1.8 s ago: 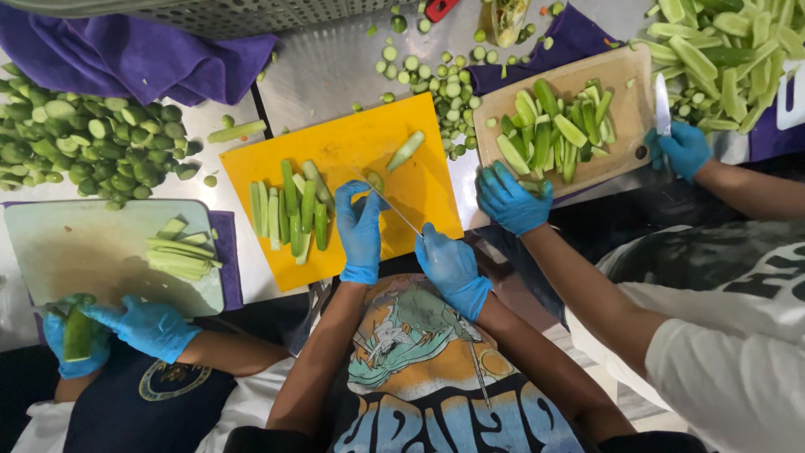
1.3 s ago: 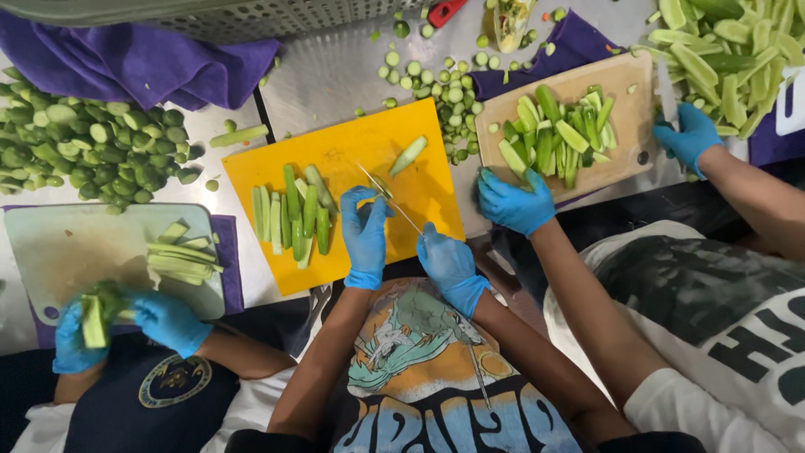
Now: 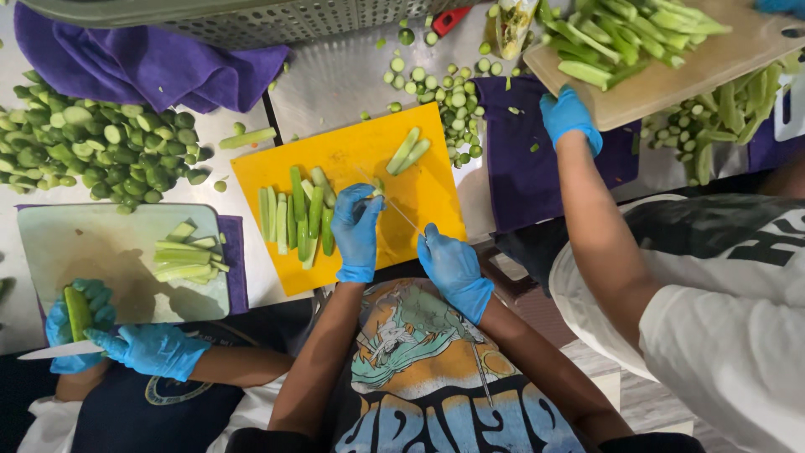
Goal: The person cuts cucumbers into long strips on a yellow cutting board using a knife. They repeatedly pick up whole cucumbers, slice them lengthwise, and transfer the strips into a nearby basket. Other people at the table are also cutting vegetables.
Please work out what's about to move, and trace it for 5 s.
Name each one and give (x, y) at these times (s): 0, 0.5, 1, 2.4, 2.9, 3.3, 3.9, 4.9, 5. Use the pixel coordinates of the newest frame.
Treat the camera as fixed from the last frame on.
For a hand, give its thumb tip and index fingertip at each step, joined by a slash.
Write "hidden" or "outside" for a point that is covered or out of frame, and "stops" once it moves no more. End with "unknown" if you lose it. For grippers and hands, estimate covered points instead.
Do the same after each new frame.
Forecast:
red-handled kitchen knife: (407, 219) (403, 216) (409, 214) (397, 224) (450, 197) (413, 203) (403, 218) (397, 216) (397, 215)
small green cucumber: (376, 191) (374, 193) (373, 188) (381, 194) (387, 167) (371, 184) (375, 195) (381, 202) (381, 201)
left hand: (380, 203)/(372, 194) (380, 204)/(371, 194) (371, 207)/(370, 194) (371, 216)/(365, 208) (401, 177)/(393, 162) (382, 190)/(369, 178) (380, 206)/(368, 194) (382, 212)/(373, 202) (384, 213)/(373, 202)
right hand: (421, 239)/(429, 232) (419, 236)/(425, 228) (418, 230)/(425, 230) (415, 245)/(423, 243) (454, 220)/(461, 220) (427, 229)/(435, 230) (417, 238)/(424, 234) (415, 236)/(423, 229) (415, 235)/(422, 227)

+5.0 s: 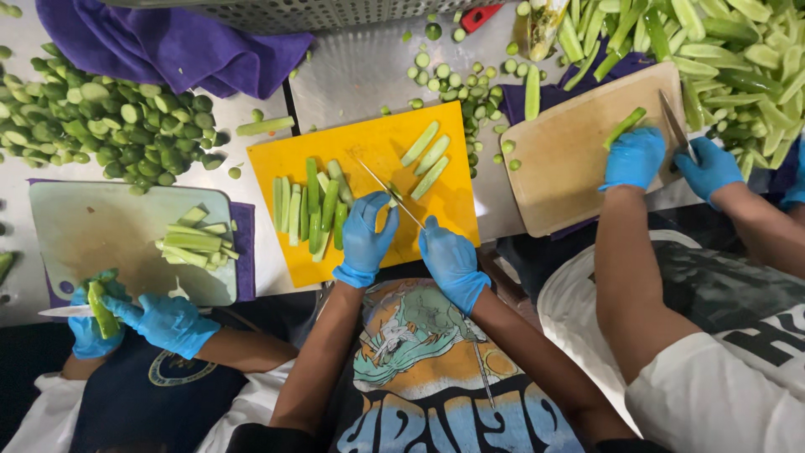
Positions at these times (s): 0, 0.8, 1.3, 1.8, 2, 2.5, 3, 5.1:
red-handled kitchen knife: (406, 211) (404, 204) (411, 203) (465, 200) (468, 206) (489, 201) (496, 175) hidden
small green cucumber: (392, 198) (396, 195) (365, 194) (487, 110) hidden hidden hidden hidden
left hand: (394, 209)/(385, 198) (398, 208)/(389, 195) (353, 195)/(348, 188) (488, 71)/(501, 61) outside (419, 163)/(391, 120) (429, 148)/(428, 126) (408, 92)/(400, 62)
right hand: (423, 233)/(431, 225) (422, 223)/(430, 218) (423, 223)/(434, 222) (465, 220)/(466, 227) (468, 220)/(471, 223) (483, 219)/(483, 231) (485, 191)/(484, 202) outside

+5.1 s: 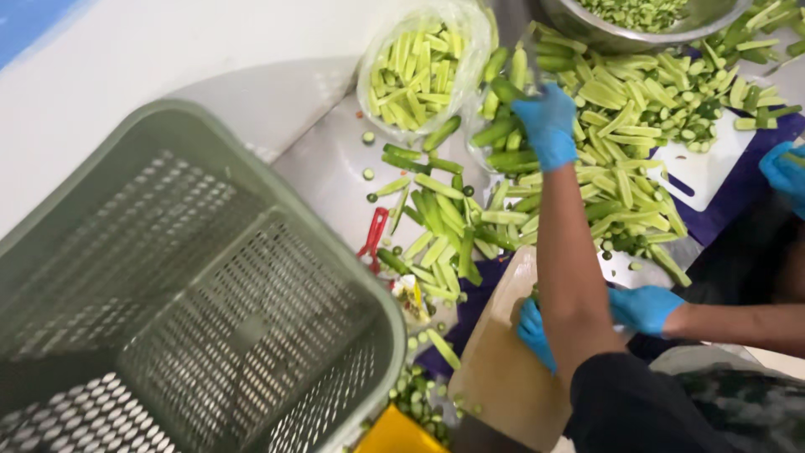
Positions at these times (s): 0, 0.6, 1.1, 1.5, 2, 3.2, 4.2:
red-handled kitchen knife: hidden outside outside outside outside (463, 451) outside
small green cucumber: (508, 92) (417, 452) outside outside outside outside outside
left hand: (361, 428)/(339, 415) outside/(428, 438) outside outside outside outside outside
right hand: (508, 96)/(531, 88) outside outside outside outside outside outside

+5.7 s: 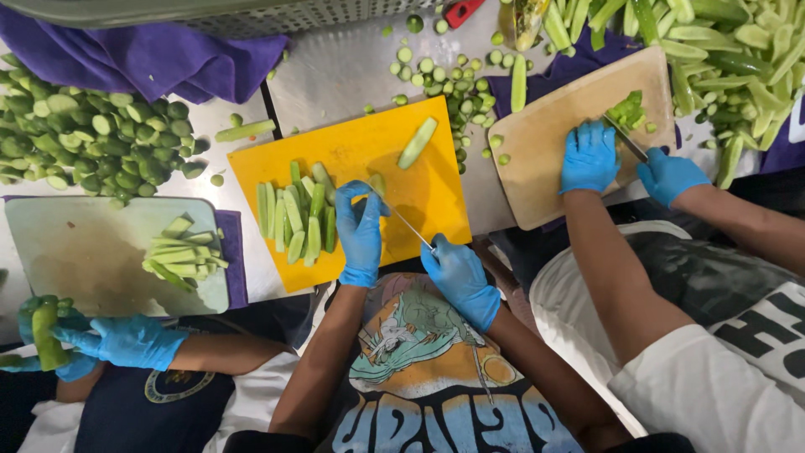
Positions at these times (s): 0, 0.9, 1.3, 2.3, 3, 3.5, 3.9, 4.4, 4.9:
red-handled kitchen knife: (414, 230) (410, 222) (415, 221) (408, 234) (410, 222) (408, 214) (408, 223) (403, 231) (400, 225)
small green cucumber: (376, 185) (378, 186) (375, 188) (376, 195) stops

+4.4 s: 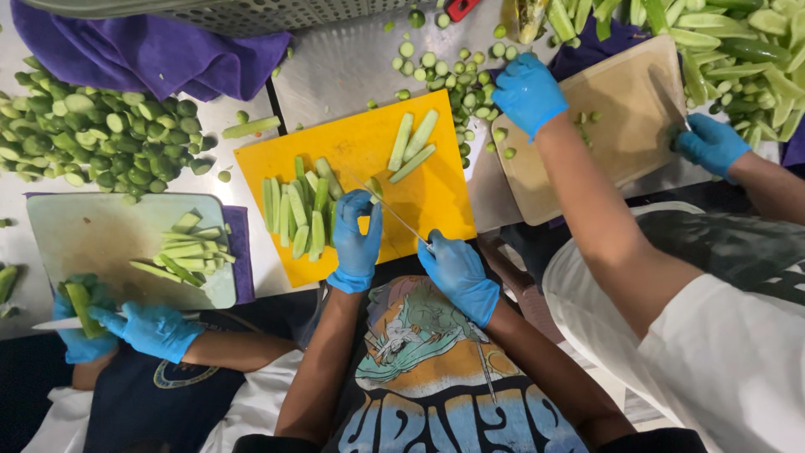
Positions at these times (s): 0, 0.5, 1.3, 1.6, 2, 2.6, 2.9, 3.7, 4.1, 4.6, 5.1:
red-handled kitchen knife: (407, 226) (404, 221) (411, 216) (424, 208) (436, 215) (513, 173) outside outside outside (427, 153) (436, 196)
small green cucumber: (374, 190) (376, 194) (369, 188) (326, 191) (499, 100) hidden hidden hidden hidden hidden hidden
small green cucumber: hidden hidden hidden hidden hidden hidden hidden hidden (614, 24) (405, 184) (395, 178)
bunch of pale cucumber strips: (413, 143) (413, 143) (413, 143) (413, 143) (413, 143) (413, 143) (416, 137) (330, 171) (283, 189) hidden hidden
left hand: (378, 207)/(367, 197) (379, 208)/(368, 197) (362, 205)/(352, 197) (301, 209)/(296, 200) (488, 128)/(487, 95) (424, 115)/(412, 75) (414, 166)/(410, 131) (356, 159)/(347, 131) (304, 206)/(275, 186) (376, 201)/(360, 183) (399, 179)/(392, 159)
right hand: (421, 243)/(433, 246) (420, 241)/(434, 245) (426, 238)/(433, 246) (438, 234)/(449, 241) (436, 232)/(442, 229) (495, 195)/(489, 211) outside outside outside/(642, 8) (403, 184)/(409, 180) (438, 218)/(453, 223)

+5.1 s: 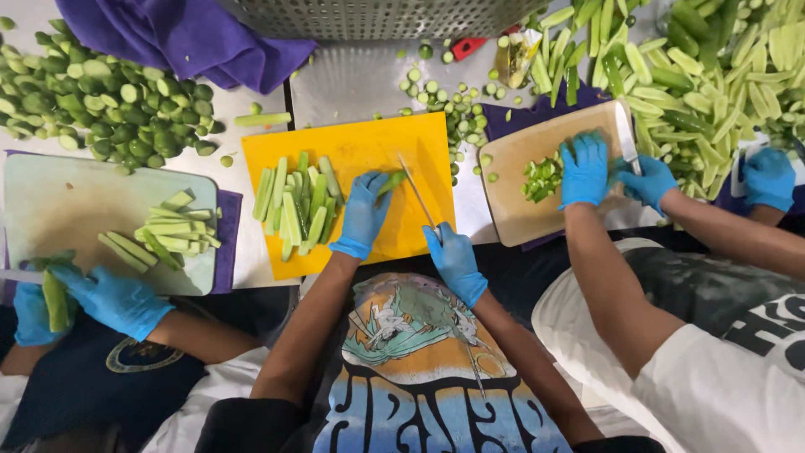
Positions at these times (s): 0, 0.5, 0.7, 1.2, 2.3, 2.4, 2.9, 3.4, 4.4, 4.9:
red-handled kitchen knife: (424, 208) (422, 207) (438, 198) (448, 175) (440, 194) (442, 195) (412, 215) (407, 226) (411, 224) (407, 230)
left hand: (393, 186)/(390, 165) (393, 187)/(390, 166) (398, 186)/(396, 164) (391, 175)/(387, 149) (398, 182)/(398, 159) (399, 182)/(394, 161) (388, 188)/(384, 174) (386, 194)/(376, 184) (379, 195)/(379, 185) (379, 197)/(372, 192)
right hand: (424, 227)/(437, 234) (423, 223)/(435, 229) (439, 212)/(446, 218) (445, 196)/(455, 205) (438, 214)/(446, 226) (444, 218)/(450, 227) (421, 235)/(430, 240) (418, 242)/(428, 245) (423, 243)/(430, 251) (415, 247)/(423, 251)

